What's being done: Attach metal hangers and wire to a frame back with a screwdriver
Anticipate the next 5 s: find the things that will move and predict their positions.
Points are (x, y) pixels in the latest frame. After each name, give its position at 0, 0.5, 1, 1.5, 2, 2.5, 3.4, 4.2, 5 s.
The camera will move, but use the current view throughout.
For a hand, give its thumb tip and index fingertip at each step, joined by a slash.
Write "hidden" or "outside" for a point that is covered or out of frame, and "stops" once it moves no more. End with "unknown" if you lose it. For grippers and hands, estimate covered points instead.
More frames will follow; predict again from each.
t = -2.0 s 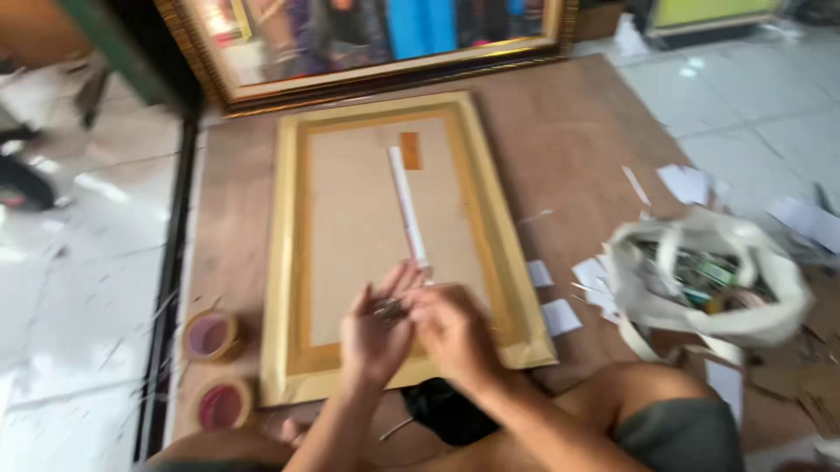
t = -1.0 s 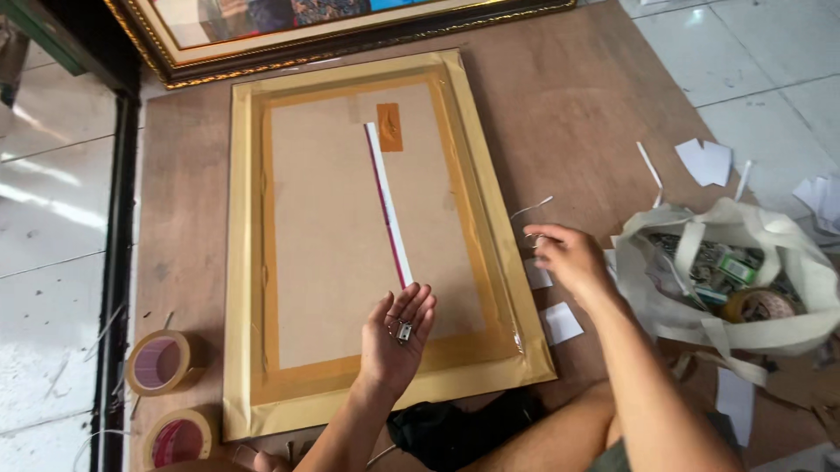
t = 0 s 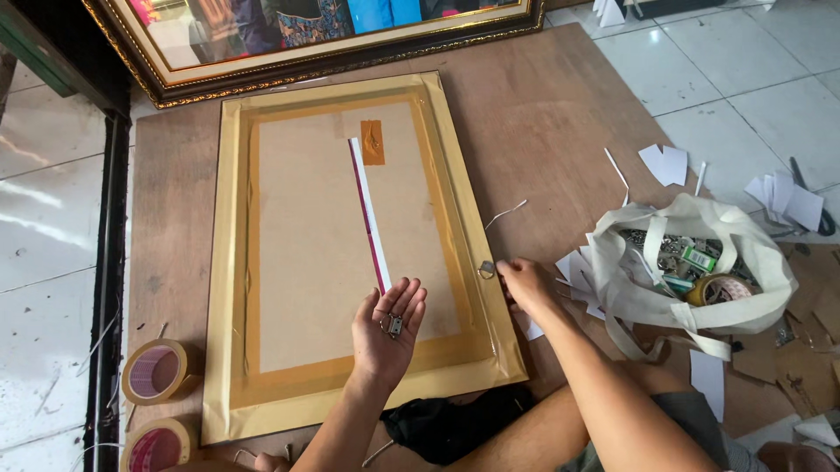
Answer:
metal hanger with screws: (392, 325) (404, 322) (409, 329) hidden hidden hidden hidden hidden hidden
red and black screwdriver: hidden hidden hidden (505, 274) (567, 244) (543, 280) (549, 293) (536, 276) (509, 245)
left hand: (377, 290)/(405, 283) (364, 288)/(421, 278) (376, 285)/(426, 288) (421, 307)/(424, 305) (441, 296)/(444, 291) (494, 248)/(499, 244) (499, 254)/(506, 253) (504, 274)/(505, 267) (502, 252)/(505, 245)
right hand: (499, 267)/(499, 273) (467, 264)/(472, 252) (417, 321)/(419, 315) (492, 285)/(495, 265) (556, 259)/(558, 249) (556, 303)/(548, 276) (561, 306)/(552, 287) (565, 286)/(547, 274) (537, 244)/(518, 246)

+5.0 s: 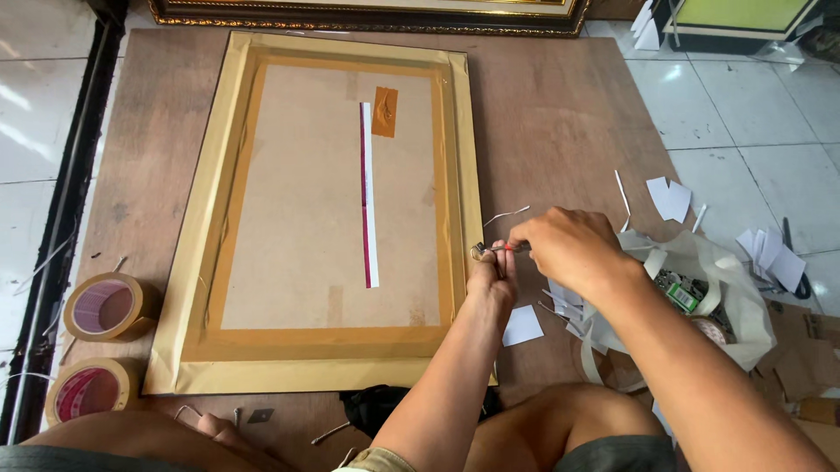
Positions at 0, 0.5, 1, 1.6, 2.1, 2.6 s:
red and black screwdriver: (509, 246) (501, 240) (495, 227) (491, 230) (486, 228) (495, 238)
left hand: (491, 253)/(495, 246) (488, 251)/(491, 242) (491, 270)/(494, 279) (468, 283)/(468, 250) (470, 288)/(469, 251) (473, 289)/(476, 256)
right hand: (538, 251)/(517, 248) (531, 240)/(512, 242) (489, 195)/(513, 198) (513, 225)/(475, 187) (501, 232)/(488, 229) (496, 217)/(502, 229)

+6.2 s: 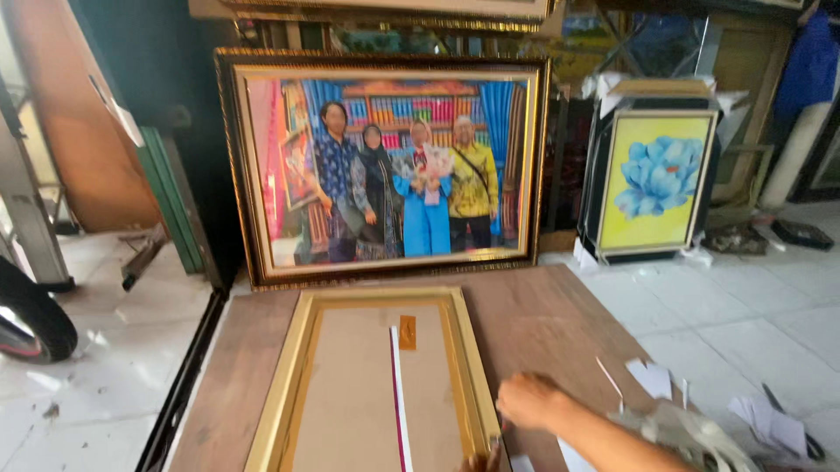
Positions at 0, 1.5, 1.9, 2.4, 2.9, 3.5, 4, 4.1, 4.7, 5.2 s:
red and black screwdriver: (505, 423) (514, 401) (511, 413) stops
left hand: outside/(485, 433) (493, 445)/(483, 438) (500, 447)/(482, 438) (494, 445)/(477, 434) (495, 447)/(483, 436) (496, 446)/(485, 434) (496, 446)/(486, 433) (498, 448)/(487, 433) (500, 448)/(489, 435) (503, 461)/(486, 441)
right hand: (498, 400)/(513, 405) (509, 412)/(506, 383) (524, 413)/(517, 407) (511, 407)/(523, 405) (523, 403)/(519, 401) (525, 407)/(518, 408) (527, 403)/(514, 400) (528, 403)/(513, 398) (526, 406)/(513, 404) (522, 405)/(520, 398)

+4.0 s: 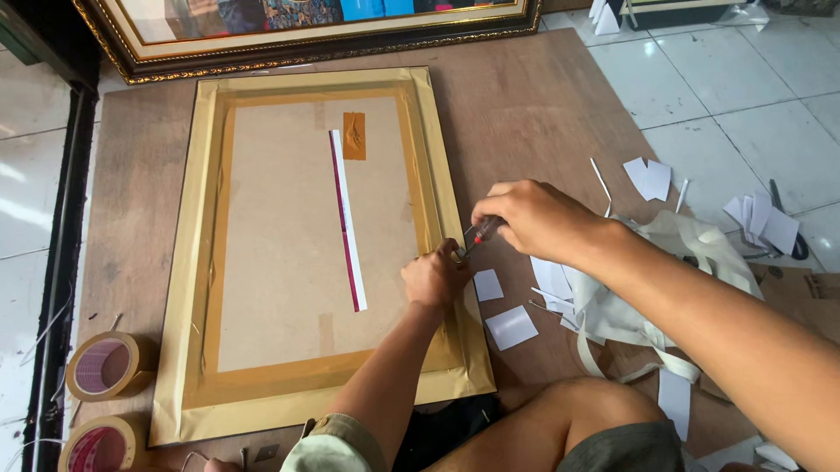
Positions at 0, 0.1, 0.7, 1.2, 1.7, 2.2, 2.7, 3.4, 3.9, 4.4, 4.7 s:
red and black screwdriver: (479, 237) (481, 238) (482, 241) (483, 240) (479, 246) (470, 248) (470, 252) (479, 257) (475, 257) (479, 245) (464, 259)
left hand: (462, 265)/(451, 253) (463, 268)/(452, 253) (466, 267)/(455, 255) (467, 282)/(451, 263) (463, 291)/(462, 269) stops
right hand: (502, 231)/(486, 228) (504, 231)/(484, 225) (501, 233)/(484, 231) (496, 234)/(493, 225) (495, 236)/(482, 231) (466, 228)/(486, 233) (470, 251)/(483, 232) (503, 257)/(492, 240) (493, 257)/(482, 253) (481, 228)/(483, 218) (466, 245)/(465, 244)

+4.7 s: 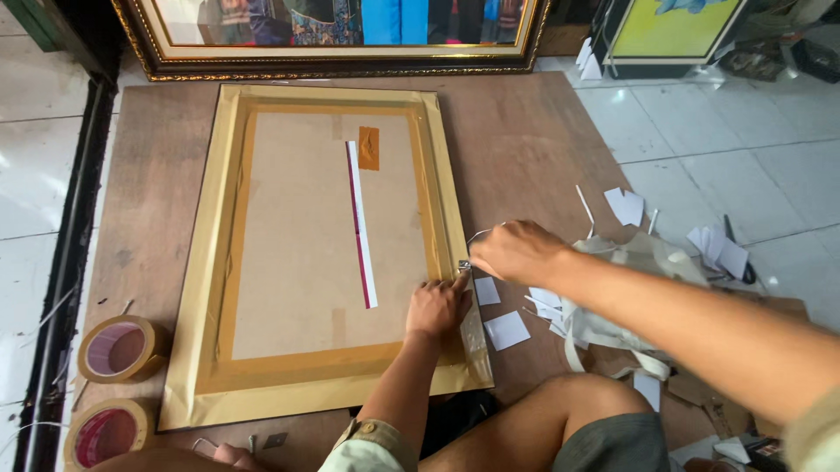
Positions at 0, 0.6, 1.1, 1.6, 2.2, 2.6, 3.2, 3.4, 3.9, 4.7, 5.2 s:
red and black screwdriver: (476, 264) (486, 251) (467, 249) (476, 242) (465, 242) (471, 241) (466, 240) (463, 245) (483, 246) stops
right hand: (479, 251)/(478, 251) (482, 246)/(506, 230) (461, 235)/(472, 229) (489, 232)/(481, 225) (483, 226)/(465, 230) (479, 220)/(476, 219) (471, 235)/(464, 234) (440, 230)/(454, 231) (477, 226)/(491, 223) (469, 235)/(481, 236) (477, 230)/(479, 209)

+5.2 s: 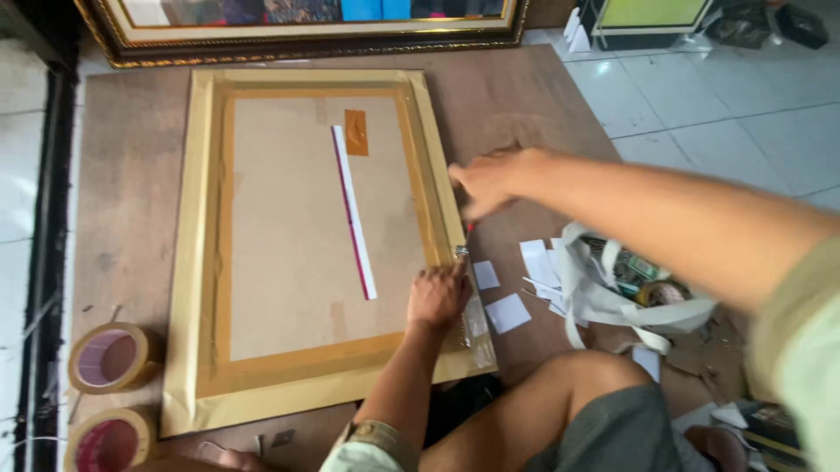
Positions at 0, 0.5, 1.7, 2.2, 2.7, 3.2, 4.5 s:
red and black screwdriver: (471, 226) (468, 223) (470, 225) (471, 227) (472, 230) (500, 253) (434, 299)
left hand: (466, 280)/(465, 256) (463, 280)/(464, 258) (465, 280)/(464, 257) (465, 280)/(465, 257) (461, 279)/(467, 261) (408, 317)/(426, 316) (386, 317)/(399, 310)
right hand: (468, 210)/(469, 188) (478, 205)/(476, 208) (465, 205)/(484, 203) (470, 211)/(472, 200) (471, 223)/(460, 204) (506, 248)/(517, 264) (401, 318)/(400, 310)

